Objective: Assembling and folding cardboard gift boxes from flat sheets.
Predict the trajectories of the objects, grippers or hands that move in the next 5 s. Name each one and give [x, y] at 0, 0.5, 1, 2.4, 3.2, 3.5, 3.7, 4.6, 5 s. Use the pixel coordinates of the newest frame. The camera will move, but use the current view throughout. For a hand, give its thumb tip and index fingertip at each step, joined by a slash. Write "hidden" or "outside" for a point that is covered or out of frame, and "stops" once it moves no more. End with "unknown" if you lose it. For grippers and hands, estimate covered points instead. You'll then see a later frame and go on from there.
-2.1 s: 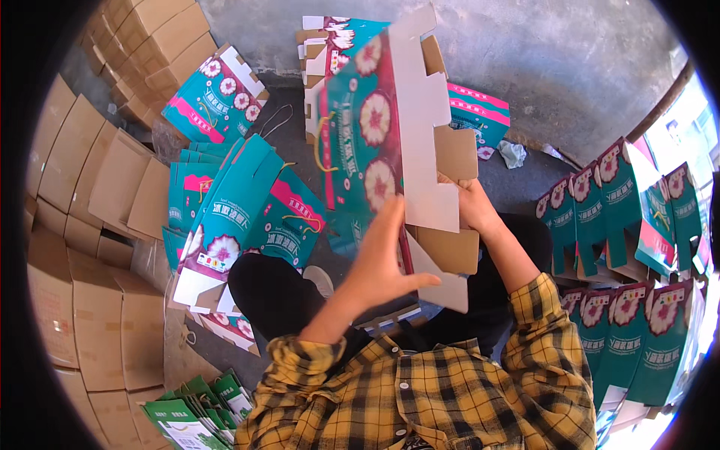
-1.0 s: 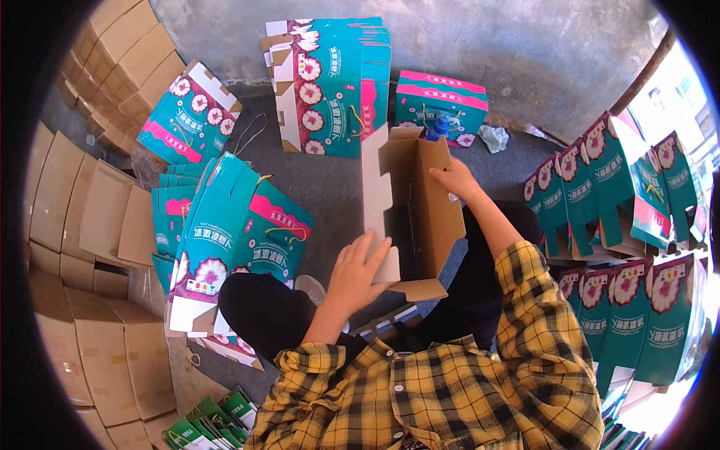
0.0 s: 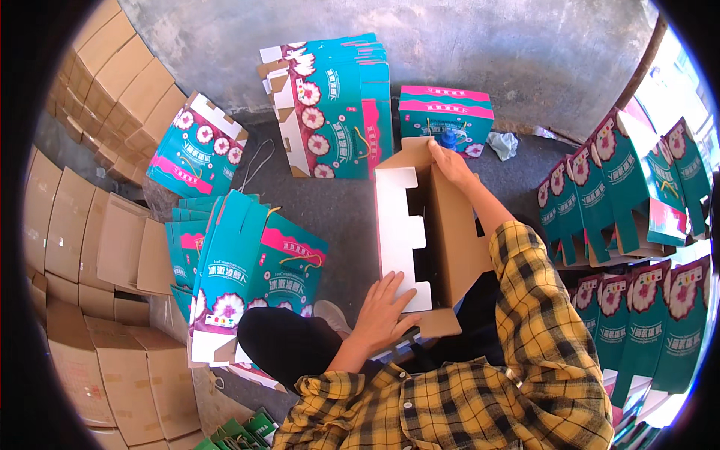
teal and pink cardboard gift box: [430, 234] [427, 237] [388, 234] [374, 236] [366, 240] [377, 254] [396, 270] [384, 259] [395, 254]
left hand: [417, 318]/[412, 290] [403, 303]/[394, 294] [341, 257]/[332, 246] [360, 276]/[346, 254] [308, 256]/[288, 248] [286, 259]/[316, 263] [316, 262]/[340, 271] [306, 260]/[319, 261] [327, 258]/[327, 271]
right hand: [430, 140]/[430, 148] [426, 180]/[432, 157] [428, 200]/[445, 186] [410, 246]/[390, 213] [412, 188]/[417, 176] [433, 176]/[434, 197] [435, 193]/[435, 215] [432, 184]/[427, 204] [437, 204]/[442, 209]

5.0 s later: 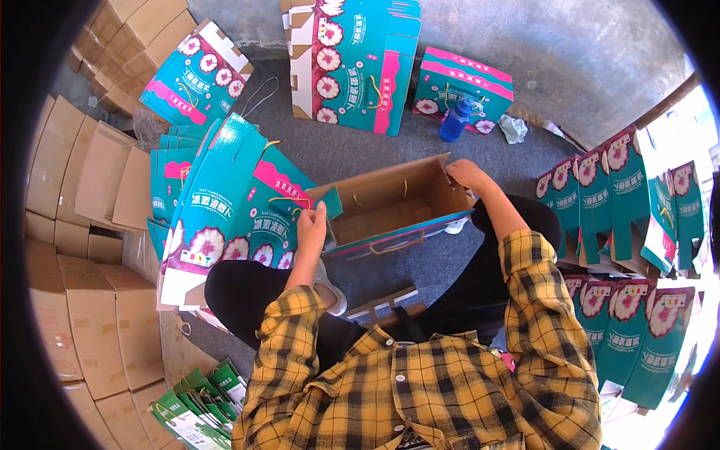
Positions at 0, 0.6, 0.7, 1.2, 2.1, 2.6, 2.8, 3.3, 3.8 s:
teal and pink cardboard gift box: [391, 208] [385, 211] [386, 212] [382, 214] [391, 217] [394, 207] [404, 180] [635, 160] [671, 177]
left hand: [319, 202]/[315, 216] [337, 225]/[327, 219] [336, 225]/[327, 220] [316, 225]/[311, 220] [346, 240]/[312, 216] [348, 233]/[335, 230] [345, 211]/[327, 196] [578, 151]/[572, 113] [635, 187]/[639, 144]
right hand: [443, 165]/[445, 172] [428, 150]/[429, 165] [431, 145]/[432, 161] [429, 194]/[429, 164] [445, 164]/[454, 152] [433, 199]/[451, 189] [457, 168]/[474, 152] [660, 227]/[676, 228] [665, 192]/[693, 196]

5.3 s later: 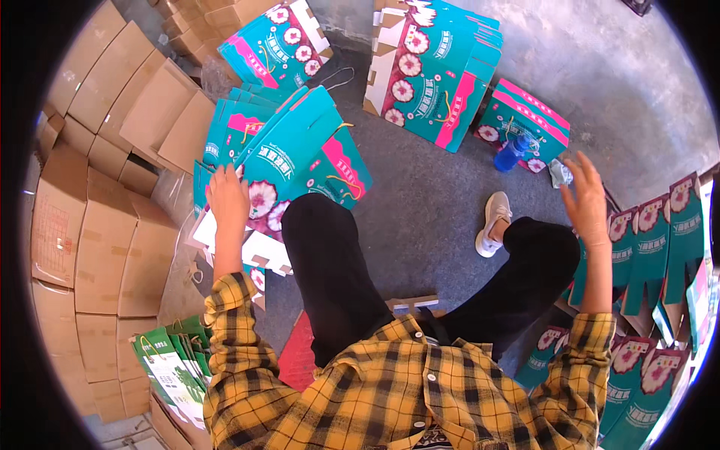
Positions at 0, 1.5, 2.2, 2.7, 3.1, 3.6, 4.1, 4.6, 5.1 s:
teal and pink cardboard gift box: [287, 169] [442, 94] [440, 129] [503, 176] [459, 218] [476, 200] [465, 194] [466, 194] [457, 190]
left hand: [251, 176]/[238, 160] [356, 115]/[358, 113] [362, 125]/[368, 125] [412, 193]/[399, 193] [446, 232]/[445, 206] [421, 232]/[432, 201] [413, 221]/[427, 188] [412, 229]/[436, 204] [418, 243]/[416, 217]
right hand: [572, 184]/[575, 158] [516, 192]/[518, 186] [502, 213]/[511, 204] [553, 194]/[540, 182] [501, 207]/[489, 203] [526, 165]/[522, 169] [503, 138]/[507, 130] [507, 112]/[513, 114] [486, 151]/[495, 149]

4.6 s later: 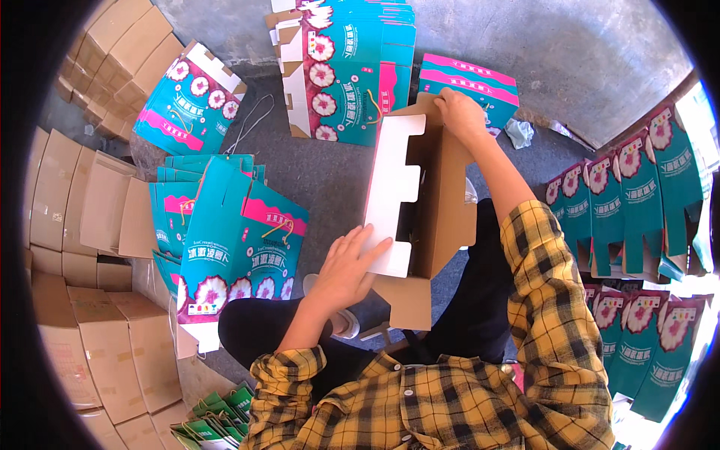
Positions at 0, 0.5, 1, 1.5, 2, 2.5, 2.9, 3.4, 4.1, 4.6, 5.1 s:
teal and pink cardboard gift box: [419, 202] [408, 203] [404, 202] [372, 209] [372, 206] [374, 205] [373, 207] [392, 232] [383, 199] [386, 217] [385, 221]
left hand: [368, 272]/[384, 238] [380, 285]/[369, 256] [426, 275]/[423, 252] [348, 266]/[342, 253] [370, 254]/[353, 231] [372, 254]/[357, 232] [290, 237]/[285, 231] [310, 241]/[329, 237] [295, 248]/[303, 235] [321, 246]/[315, 235] [333, 243]/[316, 221]
right hand: [436, 97]/[444, 97] [426, 150]/[435, 143] [430, 146]/[432, 143] [428, 160]/[449, 180] [414, 201]/[395, 180] [418, 205]/[403, 187] [425, 139]/[427, 134] [437, 147]/[435, 166] [451, 153]/[442, 163] [443, 177]/[445, 180] [413, 179]/[429, 180]

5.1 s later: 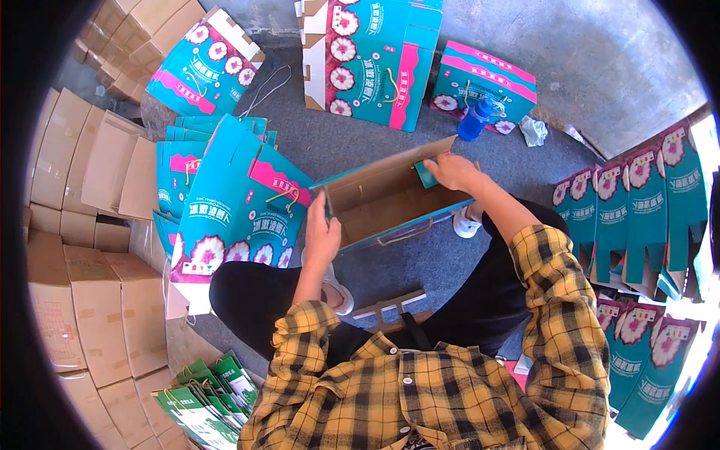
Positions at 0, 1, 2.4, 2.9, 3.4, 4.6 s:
teal and pink cardboard gift box: [391, 197] [390, 205] [399, 196] [498, 158] [582, 216] [527, 215]
left hand: [337, 214]/[322, 189] [335, 221]/[331, 214] [345, 230]/[336, 227] [373, 191]/[351, 167] [504, 180]/[496, 134] [484, 233]/[469, 231]
right hand: [424, 159]/[439, 163] [436, 185]/[421, 150] [443, 185]/[449, 170] [551, 167]/[575, 128] [583, 236]/[591, 223] [535, 257]/[524, 256]

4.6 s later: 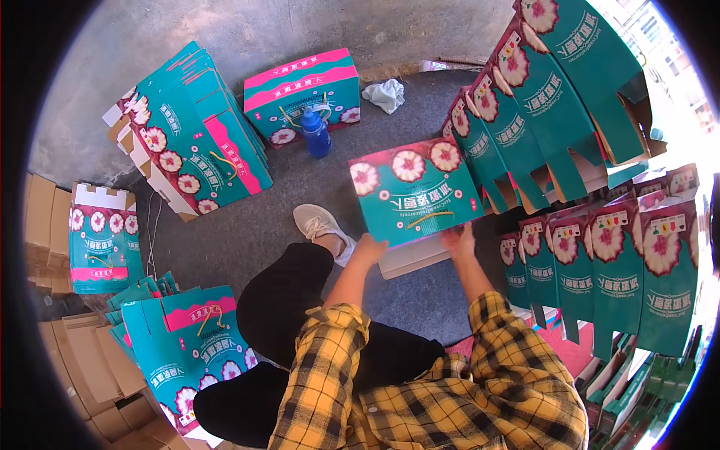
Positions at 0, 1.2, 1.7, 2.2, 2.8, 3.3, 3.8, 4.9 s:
teal and pink cardboard gift box: [414, 197] [393, 211] stops
teal and pink cardboard gift box: [180, 354] [183, 353] [171, 330] [105, 267] [114, 226] [230, 230] [289, 295] [208, 263]
left hand: [386, 239]/[373, 244] [189, 414]/[171, 415] [175, 405]/[169, 403] [130, 402]/[121, 392] [142, 390]/[133, 377] [236, 349]/[224, 345] [278, 356]/[248, 327] [195, 302]/[187, 289]
right hand: [463, 216]/[454, 219] [419, 215]/[415, 220] [332, 208]/[323, 200] [250, 266]/[246, 255] [221, 222]/[222, 219] [223, 248]/[216, 233] [226, 280]/[229, 276] [226, 314]/[222, 306]

